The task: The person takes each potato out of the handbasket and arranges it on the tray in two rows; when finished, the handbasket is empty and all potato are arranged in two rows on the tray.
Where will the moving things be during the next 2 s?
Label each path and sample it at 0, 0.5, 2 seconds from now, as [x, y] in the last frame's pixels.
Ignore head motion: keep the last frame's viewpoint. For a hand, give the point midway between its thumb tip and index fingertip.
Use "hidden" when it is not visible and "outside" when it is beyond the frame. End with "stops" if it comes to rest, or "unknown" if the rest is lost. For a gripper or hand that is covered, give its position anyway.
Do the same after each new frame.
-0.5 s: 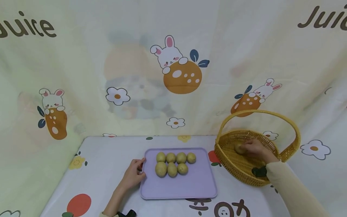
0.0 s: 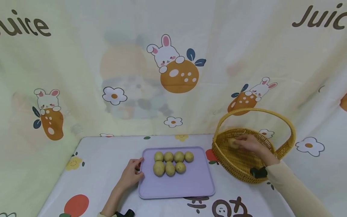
small yellow potato: [234, 143] [222, 142] [192, 165]
right hand: [239, 140] [228, 139] [199, 163]

